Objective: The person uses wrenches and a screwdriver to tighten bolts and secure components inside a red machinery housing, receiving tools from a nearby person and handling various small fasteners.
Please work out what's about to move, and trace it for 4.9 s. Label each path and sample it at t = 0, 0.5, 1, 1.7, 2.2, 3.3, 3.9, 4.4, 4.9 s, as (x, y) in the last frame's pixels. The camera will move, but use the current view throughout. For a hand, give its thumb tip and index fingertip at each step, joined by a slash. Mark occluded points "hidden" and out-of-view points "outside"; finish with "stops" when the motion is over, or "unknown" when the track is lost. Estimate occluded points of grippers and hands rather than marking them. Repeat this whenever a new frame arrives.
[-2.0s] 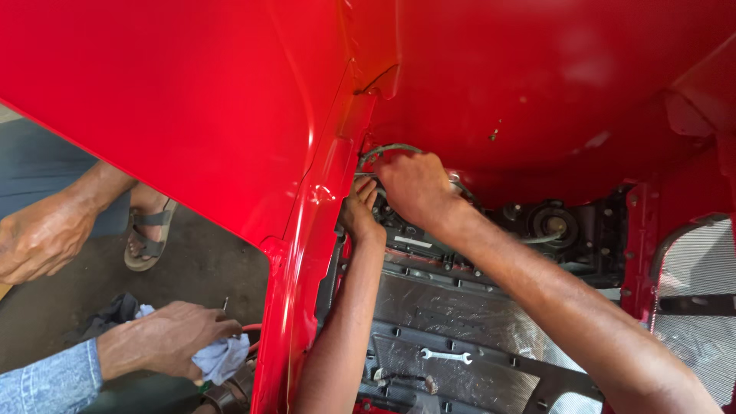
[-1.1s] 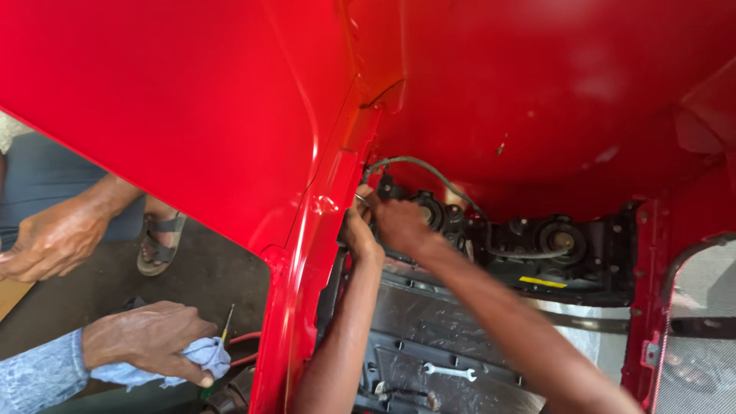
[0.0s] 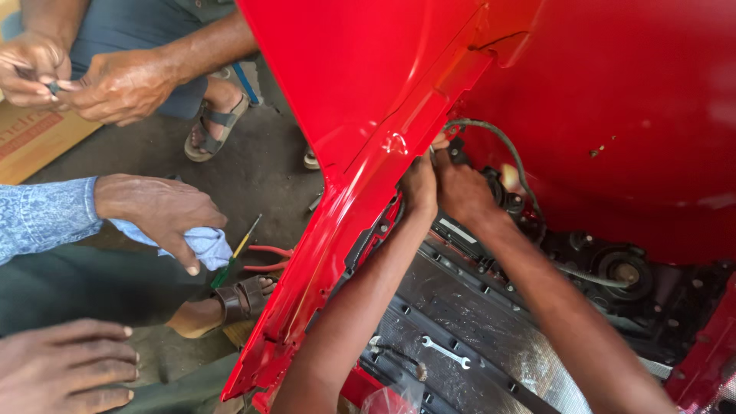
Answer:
small silver ring spanner: (438, 149) (443, 147) (548, 156) (487, 147) (450, 142) (463, 136) (455, 138) (452, 151) (446, 177)
left hand: (428, 141)/(440, 138) (419, 139)/(430, 133) (433, 123)/(439, 121) (428, 135)/(433, 140) (426, 130)/(438, 128) (443, 122)/(450, 122) (430, 128)/(441, 127) (268, 255)/(286, 244) (203, 372)/(212, 345)
right hand: (438, 179)/(442, 156) (463, 175)/(461, 147) (472, 146)/(466, 102) (452, 166)/(453, 139) (470, 173)/(467, 142) (478, 157)/(484, 138) (472, 165)/(472, 143) (410, 218)/(396, 209) (228, 357)/(202, 351)

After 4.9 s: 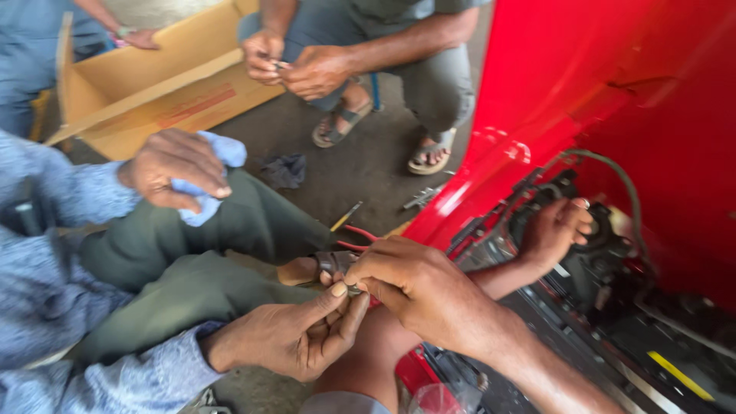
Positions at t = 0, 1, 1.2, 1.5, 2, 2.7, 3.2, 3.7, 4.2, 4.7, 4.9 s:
small silver ring spanner: (584, 207) outside outside outside outside outside outside outside outside stops
small metal bolt: (353, 289) outside outside outside hidden hidden hidden hidden hidden hidden hidden
left hand: (328, 300)/(342, 282) outside outside outside outside outside outside outside outside outside outside
right hand: (368, 285)/(352, 273) outside outside outside outside outside outside outside stops

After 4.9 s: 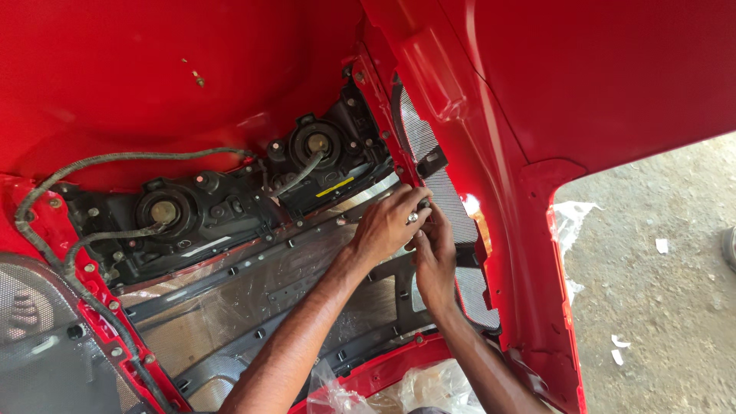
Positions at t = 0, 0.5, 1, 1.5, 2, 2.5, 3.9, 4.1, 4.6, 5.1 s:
small silver ring spanner: (409, 217) (410, 216) (372, 218) (365, 213) (363, 204) (372, 217) (390, 246) (374, 256) (321, 289) (236, 343)
left hand: (427, 210)/(425, 196) (426, 209)/(423, 195) (423, 205)/(423, 196) (422, 205)/(426, 193) (419, 200)/(419, 198) (425, 190)/(423, 182) (428, 184)/(422, 182) (423, 180)/(419, 178) (328, 168)/(326, 171) outside
right hand: (418, 231)/(430, 202) (418, 233)/(428, 204) (409, 243)/(421, 213) (402, 259)/(403, 241) (398, 263)/(396, 252) (396, 268)/(401, 246) (398, 233)/(391, 223) (372, 227)/(365, 214) (312, 232)/(300, 205) outside

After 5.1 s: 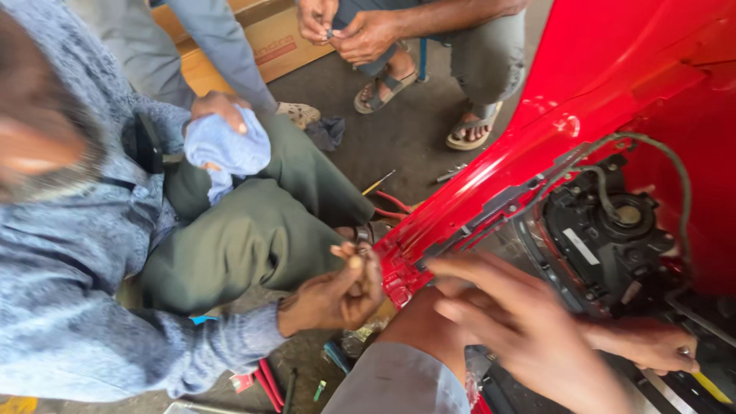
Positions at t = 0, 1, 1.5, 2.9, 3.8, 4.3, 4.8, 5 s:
small silver ring spanner: (660, 385) outside hidden (616, 394) (635, 406) outside outside outside
small metal bolt: hidden (496, 267) (629, 300) outside outside outside outside outside
left hand: (447, 294)/(453, 281) (403, 271)/(420, 256) outside (733, 412)/outside outside outside outside outside
right hand: (456, 309)/(444, 270) (501, 276)/(506, 264) (637, 314)/(644, 297) outside outside outside outside outside

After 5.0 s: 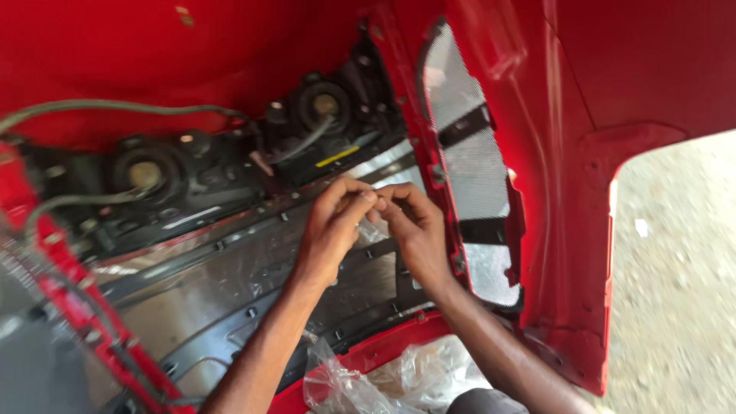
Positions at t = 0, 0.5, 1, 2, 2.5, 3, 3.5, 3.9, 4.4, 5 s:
small silver ring spanner: (354, 283) (399, 269) (417, 246) (606, 199) (578, 171) (608, 162) (604, 135) (595, 182) (545, 172) (514, 168)
small metal bolt: (377, 198) (366, 164) hidden hidden hidden hidden hidden hidden hidden hidden
left hand: (370, 196)/(373, 198) (362, 168)/(367, 166) (481, 307)/(487, 293) (478, 152)/(484, 143) (479, 135)/(485, 129) (485, 147)/(494, 147) (484, 119)/(500, 85) (465, 98)/(482, 86) (480, 82)/(492, 67) (465, 66)/(478, 63)
right hand: (382, 204)/(378, 197) (401, 293)/(392, 291) (426, 268)/(425, 259) (598, 213)/(587, 218) (564, 195)/(557, 187) (515, 202)/(513, 197) (440, 198)/(440, 193) (469, 203)/(466, 192) (556, 199)/(551, 167) (520, 190)/(519, 153)

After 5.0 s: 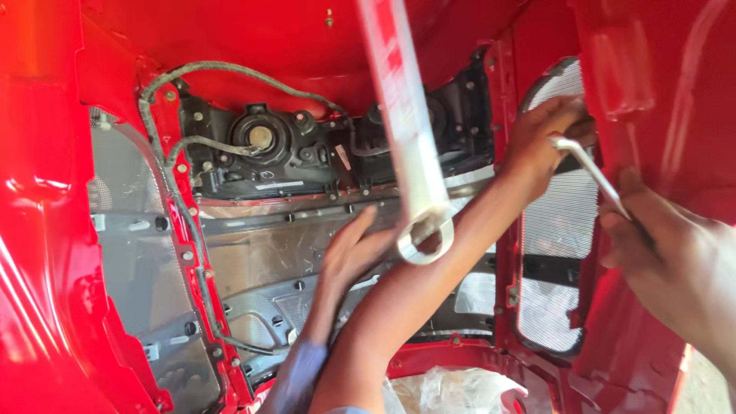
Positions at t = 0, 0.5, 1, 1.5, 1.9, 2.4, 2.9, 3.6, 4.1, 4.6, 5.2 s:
small silver ring spanner: (612, 195) (623, 207) (622, 216) (633, 226) (623, 242) (722, 142) outside (556, 72) (584, 110) (609, 117) (613, 120)
left hand: (575, 102)/(588, 102) (579, 105)/(591, 102) (537, 173)/(530, 185) (522, 214)/(526, 210) (523, 215)/(519, 218) (582, 201)/(578, 203) (585, 196)/(578, 213) (528, 110)/(531, 119) (493, 186)/(497, 180) (505, 186)/(507, 186) (503, 199)/(521, 187)
right hand: (613, 215)/(619, 183) (625, 232)/(631, 208) (630, 241)/(634, 226) (635, 253)/(625, 231) (619, 266)/(597, 249) (720, 176)/(602, 172) (698, 174)/(617, 159) (545, 92)/(518, 98) (581, 135)/(557, 130) (600, 144)/(579, 136) (606, 144)/(584, 136)

